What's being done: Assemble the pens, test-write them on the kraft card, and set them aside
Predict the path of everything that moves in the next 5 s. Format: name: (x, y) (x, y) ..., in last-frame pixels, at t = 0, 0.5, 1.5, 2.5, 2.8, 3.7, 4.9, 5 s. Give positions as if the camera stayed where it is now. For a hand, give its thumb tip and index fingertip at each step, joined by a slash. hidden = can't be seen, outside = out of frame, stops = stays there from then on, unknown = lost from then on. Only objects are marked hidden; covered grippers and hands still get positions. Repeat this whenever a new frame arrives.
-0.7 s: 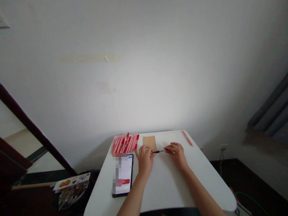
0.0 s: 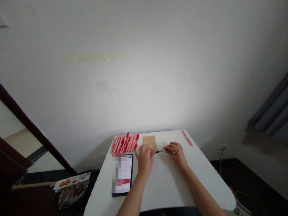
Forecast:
clear pen barrel with black clip: (166, 150) (165, 150) (168, 147) (173, 146) (173, 145) (173, 146) stops
thin black ink refill: (161, 151) (161, 151) (158, 149) (156, 150) stops
right hand: (165, 150)/(164, 148) (165, 149)/(164, 149) (169, 146)/(167, 145) (173, 144)/(171, 143) (173, 144)/(171, 143) (173, 144)/(170, 144) (171, 145)/(169, 145) (170, 145)/(169, 145)

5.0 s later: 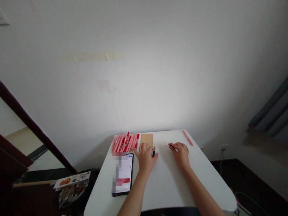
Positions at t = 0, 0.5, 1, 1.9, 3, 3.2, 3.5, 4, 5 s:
left hand: (156, 154)/(154, 150) (161, 154)/(160, 151) (161, 154)/(161, 152) (159, 153)/(159, 151) (159, 154)/(158, 154) (159, 154)/(158, 154) (159, 154)/(158, 153) (163, 153)/(161, 148) (164, 151)/(164, 151)
right hand: (171, 145)/(169, 145) (167, 151)/(165, 149) (169, 151)/(165, 149) (168, 152)/(166, 150) (171, 149)/(169, 146) stops

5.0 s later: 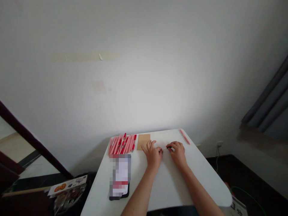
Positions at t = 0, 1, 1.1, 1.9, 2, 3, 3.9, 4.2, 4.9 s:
clear pen barrel with black clip: (169, 147) (170, 146) (170, 146) (172, 146) (172, 146) (169, 146) (164, 147) stops
left hand: (161, 151)/(162, 150) (161, 151)/(161, 151) (161, 151)/(161, 151) (161, 152)/(160, 152) (161, 152)/(160, 151) (160, 154)/(157, 151) (161, 154)/(158, 151) (160, 153)/(158, 150) (153, 155)/(151, 152)

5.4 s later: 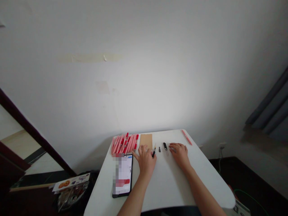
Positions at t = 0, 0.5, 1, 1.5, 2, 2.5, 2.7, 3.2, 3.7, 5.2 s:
thin black ink refill: (155, 149) (157, 148) (161, 150) (161, 150) (161, 148) (161, 147) (161, 146) (161, 145) (162, 145) (161, 147)

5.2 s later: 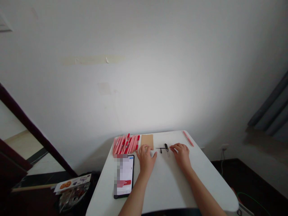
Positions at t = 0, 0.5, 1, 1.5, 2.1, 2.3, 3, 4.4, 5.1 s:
thin black ink refill: (162, 148) (162, 151) (163, 149) (163, 148) (163, 147) (163, 147) (160, 152) (155, 153) (156, 153)
left hand: (154, 153)/(153, 150) (155, 153)/(155, 151) (153, 153)/(153, 152) (152, 154)/(152, 154) (153, 154)/(152, 154) (153, 154)/(152, 154) (156, 155)/(157, 154) (156, 157)/(155, 156) (150, 151)/(149, 149)

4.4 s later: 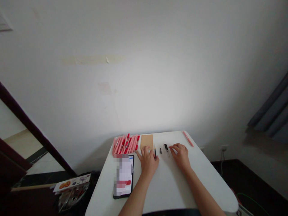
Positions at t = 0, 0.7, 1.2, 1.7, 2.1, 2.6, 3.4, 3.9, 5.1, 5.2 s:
left hand: (156, 157)/(154, 157) (150, 151)/(149, 150) (143, 151)/(145, 146) (144, 154)/(146, 150) (144, 153)/(146, 150) (143, 153)/(146, 150) (143, 153)/(146, 151) (148, 152)/(151, 148) (160, 152)/(160, 151) (160, 153)/(161, 151)
right hand: (172, 149)/(169, 148) (173, 149)/(170, 148) (174, 150)/(169, 148) (174, 150)/(170, 148) (169, 150)/(166, 148) (165, 153)/(160, 152) (164, 153)/(161, 154) (167, 152)/(163, 150) (170, 148)/(167, 147) (169, 148)/(167, 147)

